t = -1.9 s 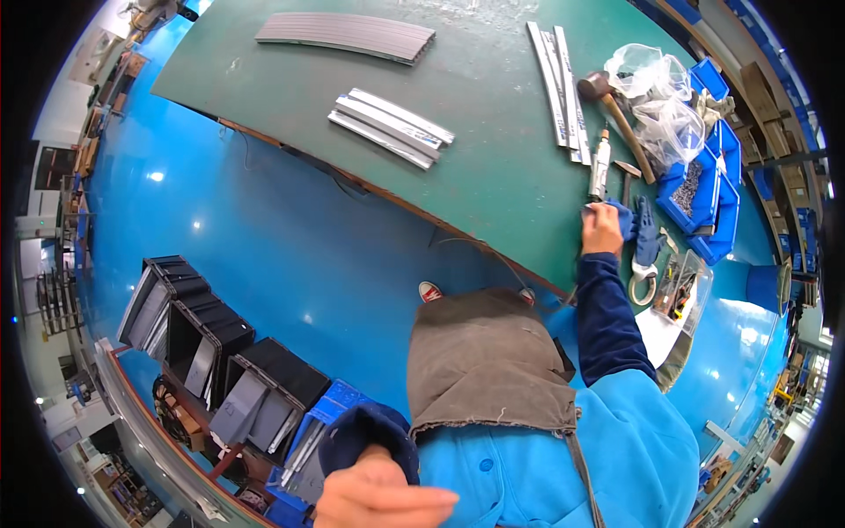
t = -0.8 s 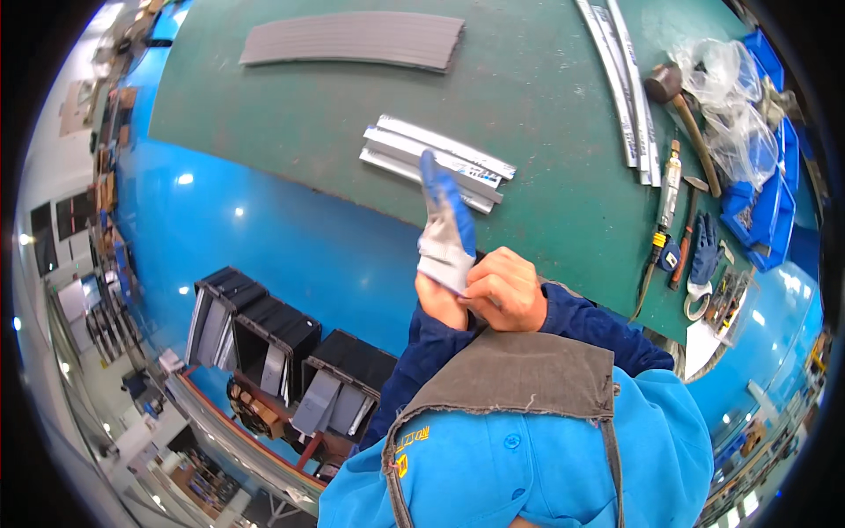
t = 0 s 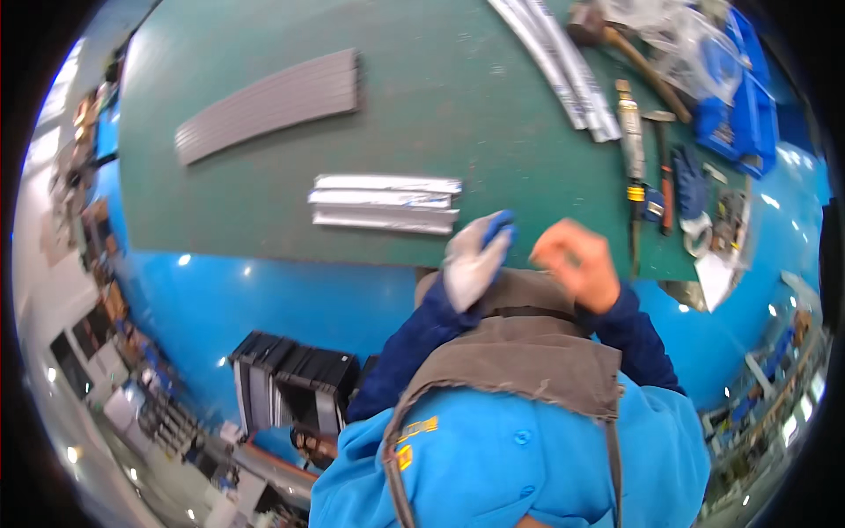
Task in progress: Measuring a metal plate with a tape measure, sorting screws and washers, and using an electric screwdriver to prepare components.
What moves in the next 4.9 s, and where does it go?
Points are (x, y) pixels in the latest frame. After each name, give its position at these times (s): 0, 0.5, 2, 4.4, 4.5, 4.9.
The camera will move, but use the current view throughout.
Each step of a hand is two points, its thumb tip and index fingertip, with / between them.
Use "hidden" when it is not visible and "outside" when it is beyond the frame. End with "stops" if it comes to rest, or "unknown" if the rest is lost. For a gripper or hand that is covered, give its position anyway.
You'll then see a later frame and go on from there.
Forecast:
blue tape measure: (651, 205) (651, 205) hidden (640, 163) (536, 159) (364, 163)
left hand: (506, 237)/(505, 219) (468, 244)/(467, 229) (456, 369)/(451, 356) (403, 175)/(417, 172) (400, 166)/(410, 173) (288, 162)/(290, 167)
right hand: (544, 257)/(542, 253) (686, 224)/(696, 236) (408, 229)/(400, 196) (620, 161)/(622, 126) (498, 151)/(506, 116) (316, 182)/(305, 141)

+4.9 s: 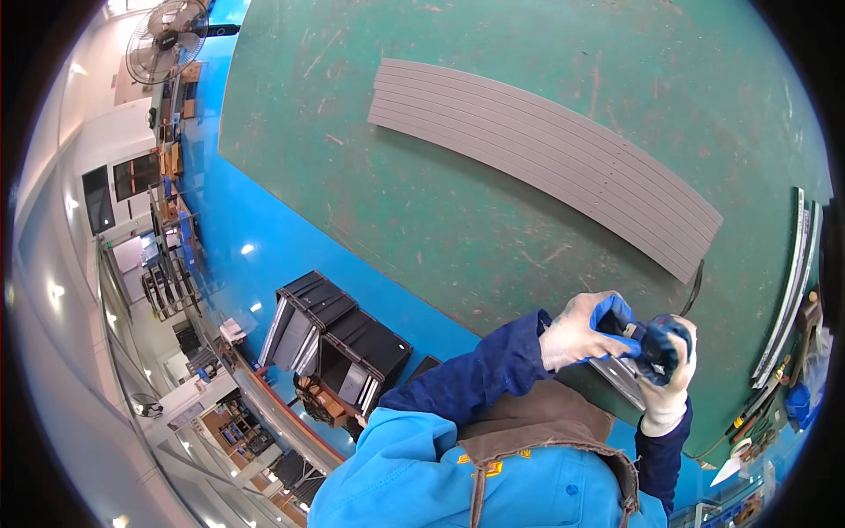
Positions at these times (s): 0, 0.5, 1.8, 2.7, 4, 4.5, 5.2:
blue tape measure: (659, 343) (720, 356) (737, 343) (754, 304) (722, 315) (721, 328) (723, 325)
left hand: (630, 329)/(623, 328) (375, 166)/(383, 160) (339, 121)/(338, 121) (340, 81)/(340, 81) (335, 144)/(341, 131) (346, 116)/(341, 114) (330, 120)/(324, 119)
right hand: (630, 355)/(661, 325) (710, 375)/(721, 349) (723, 353)/(728, 330) (743, 340)/(748, 305) (708, 325)/(727, 320) (710, 338)/(713, 308) (716, 339)/(715, 309)

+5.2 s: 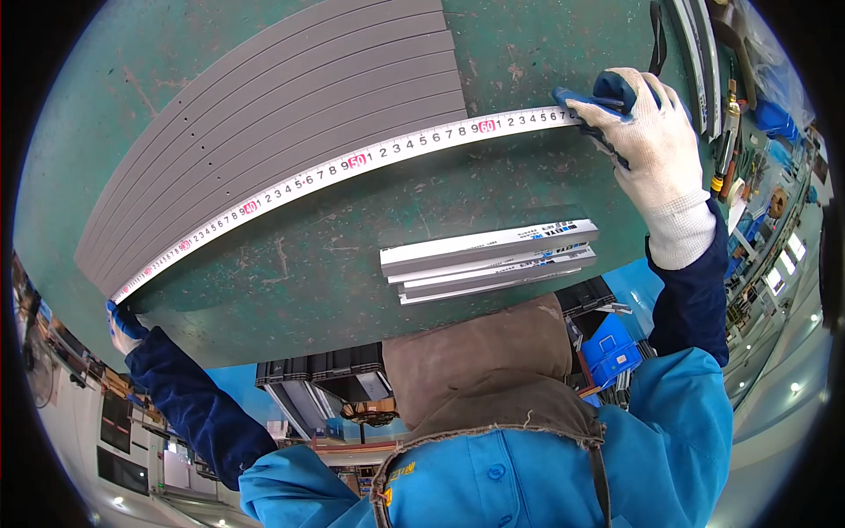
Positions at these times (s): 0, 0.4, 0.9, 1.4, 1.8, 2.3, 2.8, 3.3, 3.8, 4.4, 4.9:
blue tape measure: (610, 100) (614, 98) (611, 73) (605, 7) (610, 15) outside outside (561, 81) (686, 202) (752, 196) hidden
left hand: (114, 305)/(116, 302) (116, 299)/(119, 294) (94, 289)/(94, 282) (83, 256)/(87, 253) (84, 253)/(90, 253) (77, 251)/(87, 259) (70, 251)/(84, 270) (81, 291)/(73, 304) (548, 302)/(562, 259) (446, 289)/(385, 286) (437, 309)/(402, 303)
right hand: (612, 130)/(574, 96) (615, 129)/(579, 96) (630, 115)/(592, 72) (630, 70)/(585, 15) (605, 34)/outside (612, 27)/outside (609, 24)/outside (549, 79)/(558, 40) (678, 210)/(695, 191) (734, 197)/(747, 187) (580, 255)/(591, 236)

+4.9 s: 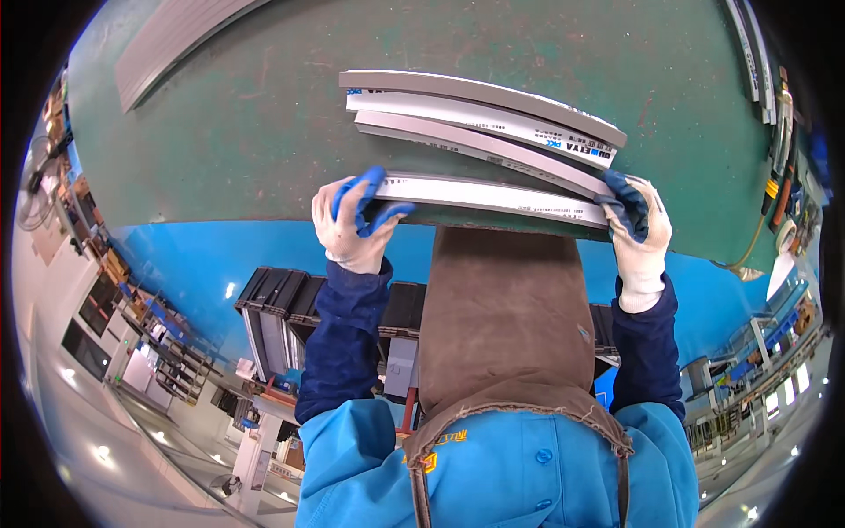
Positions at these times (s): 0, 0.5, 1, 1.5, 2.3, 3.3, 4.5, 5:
short gray metal profile: (485, 91) (485, 91) (485, 91) (485, 91) (496, 75) (516, 54) (457, 125) (474, 130)
short gray metal profile: (482, 119) (482, 119) (482, 119) (482, 119) (482, 119) (490, 113) (457, 144) (466, 149)
short gray metal profile: (482, 148) (483, 145) (475, 153) (487, 189) (460, 169) (460, 169) (451, 166) (451, 163)
short gray metal profile: (488, 197) (474, 184) (472, 184) (485, 201) (458, 187) (458, 187) (448, 181) (445, 178)
left hand: (410, 208)/(368, 174) (392, 182)/(361, 154) (393, 172)/(351, 142) (414, 205)/(396, 144) (418, 183)/(399, 119) (382, 124)/(385, 76) (408, 177)/(357, 97) (406, 174)/(371, 117)
right hand: (603, 205)/(619, 177) (616, 202)/(626, 178) (602, 220)/(610, 195) (589, 235)/(589, 243) (625, 133)/(633, 103) (649, 111)/(639, 114) (578, 189)/(588, 132) (508, 195)/(543, 132)

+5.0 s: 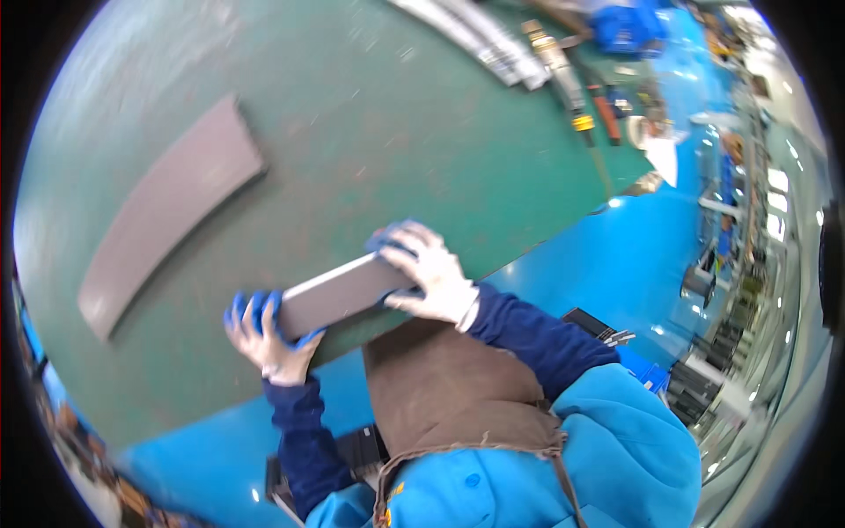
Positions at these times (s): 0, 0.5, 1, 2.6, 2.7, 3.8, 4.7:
short gray metal profile: (333, 281) (258, 257) (246, 271) stops
short gray metal profile: (337, 293) (266, 264) (254, 279) stops
short gray metal profile: (339, 304) (274, 268) (263, 286) stops
short gray metal profile: (343, 314) (286, 273) (274, 291) stops
handful of small black plastic caps: hidden hidden hidden hidden hidden outside (382, 306)
silver and yellow electric screwdriver: (558, 77) (569, 84) (563, 86) hidden hidden (573, 91) (590, 91)
left hand: (323, 323)/(281, 299) (277, 301)/(217, 283) (537, 93)/(524, 56) outside outside outside (376, 296)/(359, 283)
right hand: (390, 299)/(383, 247) (561, 134)/(580, 115) (556, 116)/(562, 87) unknown

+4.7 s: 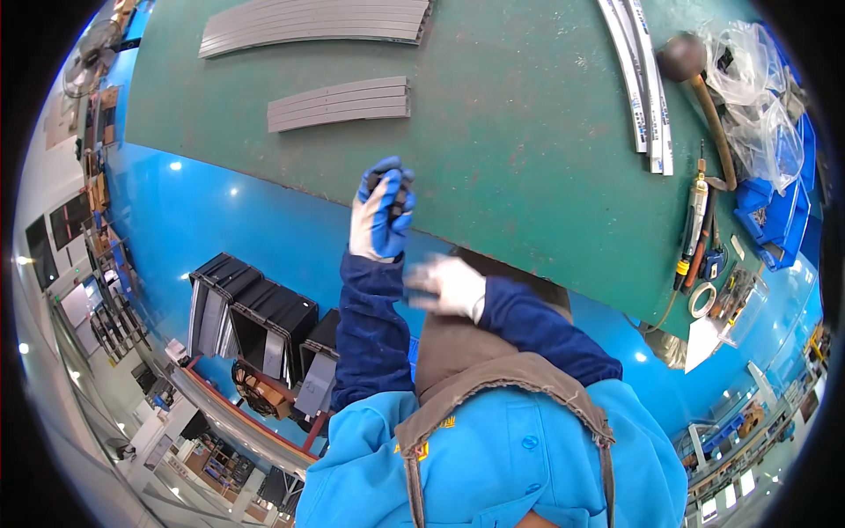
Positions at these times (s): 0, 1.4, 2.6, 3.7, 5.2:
handful of small black plastic caps: (392, 191) (566, 170) (559, 172) (603, 190) (597, 186)
left hand: (396, 180)/(395, 162) (390, 126)/(382, 83) (531, 156)/(537, 136) (561, 195)/(571, 164) (585, 189)/(602, 162)
right hand: (427, 290)/(424, 267) (559, 158)/(562, 131) (560, 169)/(573, 147) (619, 180)/(626, 160) (630, 196)/(642, 171)

